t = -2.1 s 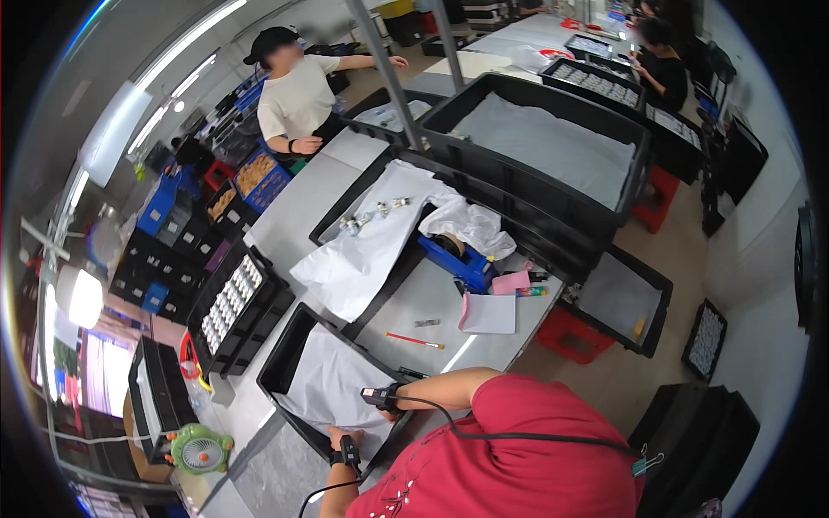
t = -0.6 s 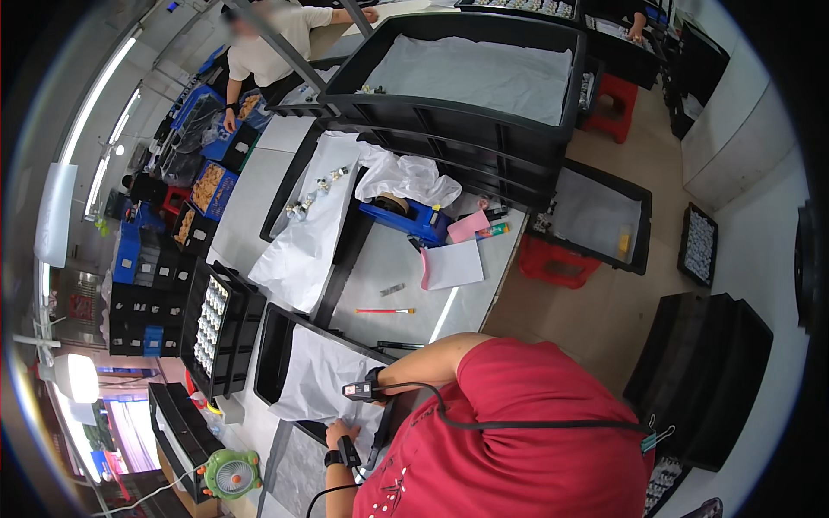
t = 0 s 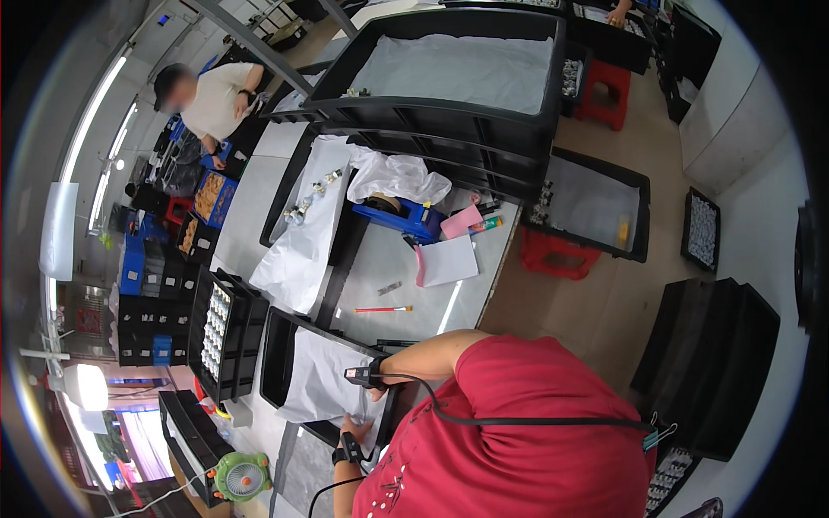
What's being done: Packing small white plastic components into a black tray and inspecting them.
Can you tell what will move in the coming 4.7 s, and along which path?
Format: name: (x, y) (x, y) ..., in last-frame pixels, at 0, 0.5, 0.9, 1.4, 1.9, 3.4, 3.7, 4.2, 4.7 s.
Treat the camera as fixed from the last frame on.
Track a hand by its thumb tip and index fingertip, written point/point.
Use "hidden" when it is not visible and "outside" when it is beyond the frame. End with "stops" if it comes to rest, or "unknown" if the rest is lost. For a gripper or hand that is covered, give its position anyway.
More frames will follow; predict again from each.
white paper liner sheet: (330, 383) (339, 390) (329, 399) (324, 407) (334, 411) (320, 419) (319, 408) stops
left hand: (374, 423)/(347, 414) (376, 419)/(349, 411) (376, 444)/(366, 434) (374, 446)/(363, 437) (385, 449)/(365, 440) (357, 451)/(336, 438) (336, 432)/(314, 422) (311, 407)/(291, 406) (293, 396)/(280, 401)
right hand: (358, 392)/(361, 377) (375, 396)/(378, 381) (376, 412)/(386, 398) (383, 405)/(378, 390) (387, 419)/(384, 401) (285, 369)/(276, 364) (301, 391)/(285, 379) (295, 383)/(280, 364) (292, 376)/(282, 356)

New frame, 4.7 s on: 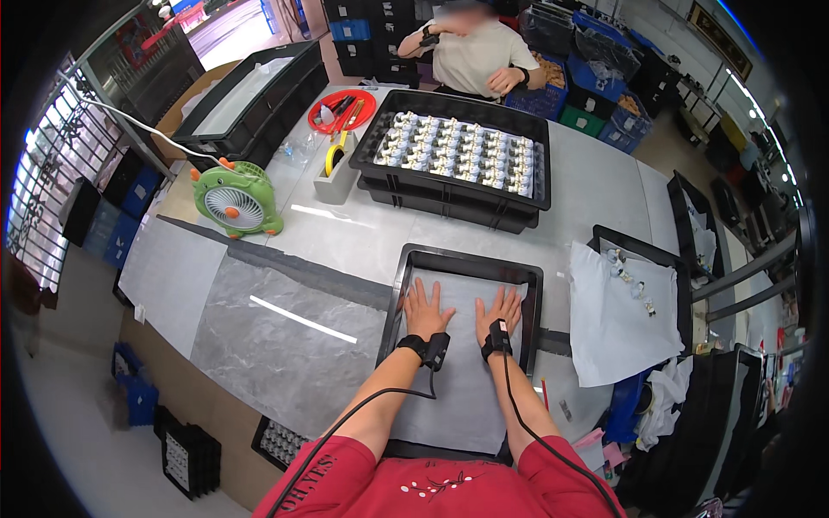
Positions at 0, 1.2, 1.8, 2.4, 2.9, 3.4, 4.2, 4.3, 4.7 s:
left hand: (455, 310)/(438, 285) (456, 353)/(443, 317) (443, 373)/(436, 337) (449, 354)/(442, 318) (452, 371)/(448, 327) (430, 426)/(438, 384) (422, 447)/(427, 414) (423, 444)/(428, 413) (389, 437)/(374, 413)
right hand: (480, 302)/(505, 287) (471, 331)/(498, 314) (472, 331)/(500, 314) (477, 324)/(506, 305) (463, 381)/(497, 356) (455, 428)/(483, 398) (461, 446)/(483, 418) (461, 451)/(481, 420) (520, 443)/(534, 422)

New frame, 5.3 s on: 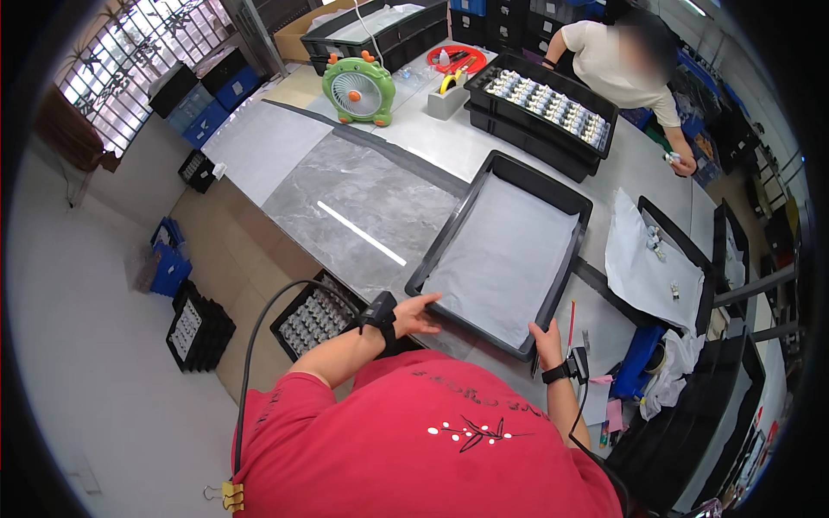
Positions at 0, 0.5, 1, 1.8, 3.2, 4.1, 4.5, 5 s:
shallow black plastic tray: (503, 254) (420, 224) (347, 196) (391, 205) (487, 260) (487, 260) (487, 260) (472, 253)
white paper liner sheet: (503, 258) (421, 229) (347, 201) (388, 207) (486, 264) (486, 264) (486, 264) (468, 256)
left hand: (440, 298)/(440, 307) (347, 273)/(349, 276) (278, 229)/(282, 231) (309, 242)/(311, 245) (371, 329)/(375, 331) (259, 350)/(262, 352) (263, 369)/(266, 372) (282, 312)/(286, 310)
right hand: (532, 323)/(539, 314) (437, 297)/(446, 283) (343, 247)/(360, 233) (374, 270)/(387, 264) (520, 337)/(540, 321) (294, 324)/(299, 317) (285, 274)/(283, 266) (483, 290)/(498, 283)

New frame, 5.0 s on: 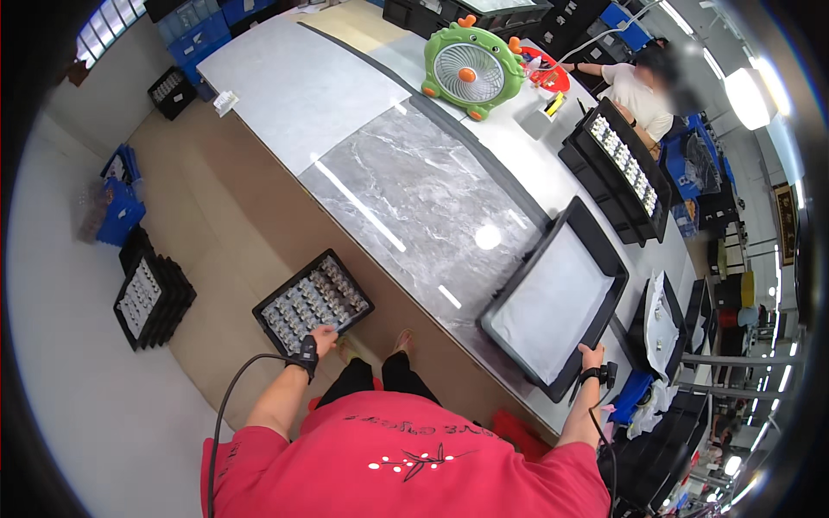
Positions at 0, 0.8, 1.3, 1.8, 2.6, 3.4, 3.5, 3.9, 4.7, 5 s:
shallow black plastic tray: (557, 298) (507, 202) stops
white paper liner sheet: (557, 302) (472, 194) stops
black tray filled with rows of figurines: (312, 306) (312, 306) (312, 306) (315, 315) (301, 402) (536, 383) (543, 377) (592, 339) (597, 320) (597, 320)
left hand: (336, 334)/(333, 328) (275, 408)/(272, 407) (274, 359)/(268, 361) (273, 336)/(273, 338) (245, 394)/(249, 399) (475, 438)/(466, 420) (489, 441)/(484, 421) (557, 413)/(551, 391) (596, 444)/(595, 448) (654, 471)/(654, 471)
right hand: (581, 346)/(589, 339) (347, 305)/(357, 280) (338, 302)/(341, 295) (341, 285)/(344, 282) (359, 383)/(355, 371) (604, 338)/(596, 337) (606, 330)/(599, 327) (617, 356)/(614, 352) (585, 455)/(582, 451) (596, 475)/(594, 472)

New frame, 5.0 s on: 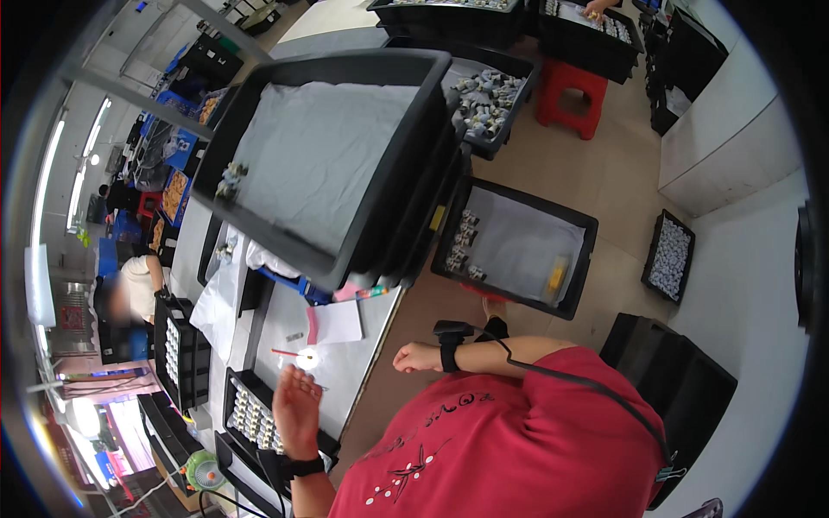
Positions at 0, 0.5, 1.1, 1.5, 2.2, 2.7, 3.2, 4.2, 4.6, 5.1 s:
small white figurine with pale blue head: hidden (432, 89) (432, 89) (432, 89) (432, 89) (432, 89) (447, 91) (493, 99) (489, 240) (400, 344)
small piece of yellow tape: hidden hidden hidden hidden hidden hidden hidden (499, 69) (482, 222) (340, 386)
left hand: (288, 379)/(292, 370) (375, 224)/(365, 195) (575, 199)/(576, 106) (575, 109)/(600, 64) (382, 150)/(379, 133) (352, 147)/(350, 143) (345, 152)/(346, 148) (341, 164)/(343, 158) (446, 279)/(438, 219) (343, 391)/(350, 349)
right hand: (398, 367)/(397, 367) (456, 257)/(453, 260) (476, 241)/(471, 243) (501, 109)/(490, 109) (436, 72)/(434, 71) (449, 87)/(446, 88) (434, 96)/(433, 87) (490, 73)/(489, 60) (477, 239)/(483, 202) (349, 385)/(341, 375)

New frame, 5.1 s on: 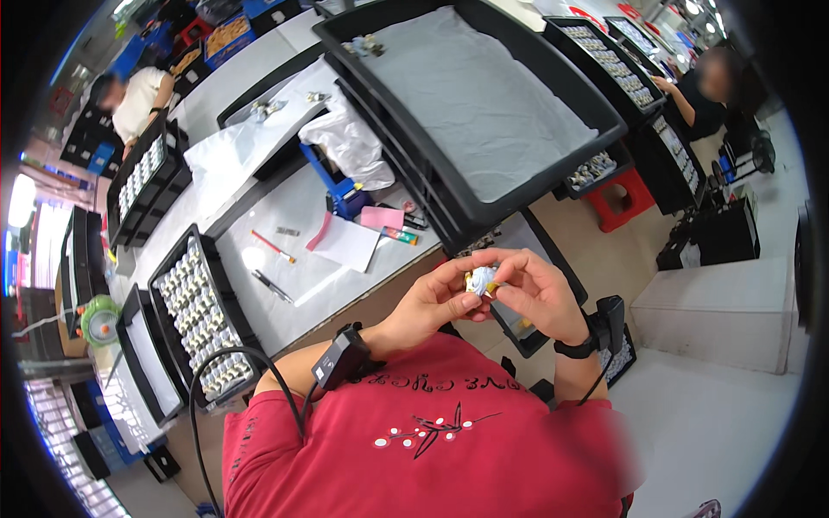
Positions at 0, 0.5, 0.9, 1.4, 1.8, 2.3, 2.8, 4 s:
small white figurine with pale blue head: (479, 284) (457, 293) (453, 293) (459, 291) (455, 284) (447, 287) (476, 281) (491, 263)
small piece of yellow tape: (491, 287) (456, 298) (457, 294) (476, 279) (479, 278) hidden hidden hidden
left hand: (476, 295)/(490, 261) (434, 304)/(453, 277) (424, 302)/(448, 284) (434, 296)/(457, 272) (447, 295)/(461, 272) (453, 287)/(461, 283) (486, 279)/(497, 274) (451, 290)/(450, 290)
right hand: (504, 291)/(504, 278) (467, 296)/(466, 291) (466, 293)/(463, 289) (484, 280)/(484, 272) (485, 279)/(487, 272) (512, 266)/(516, 258) (490, 299)/(478, 293) (498, 262)/(505, 257)

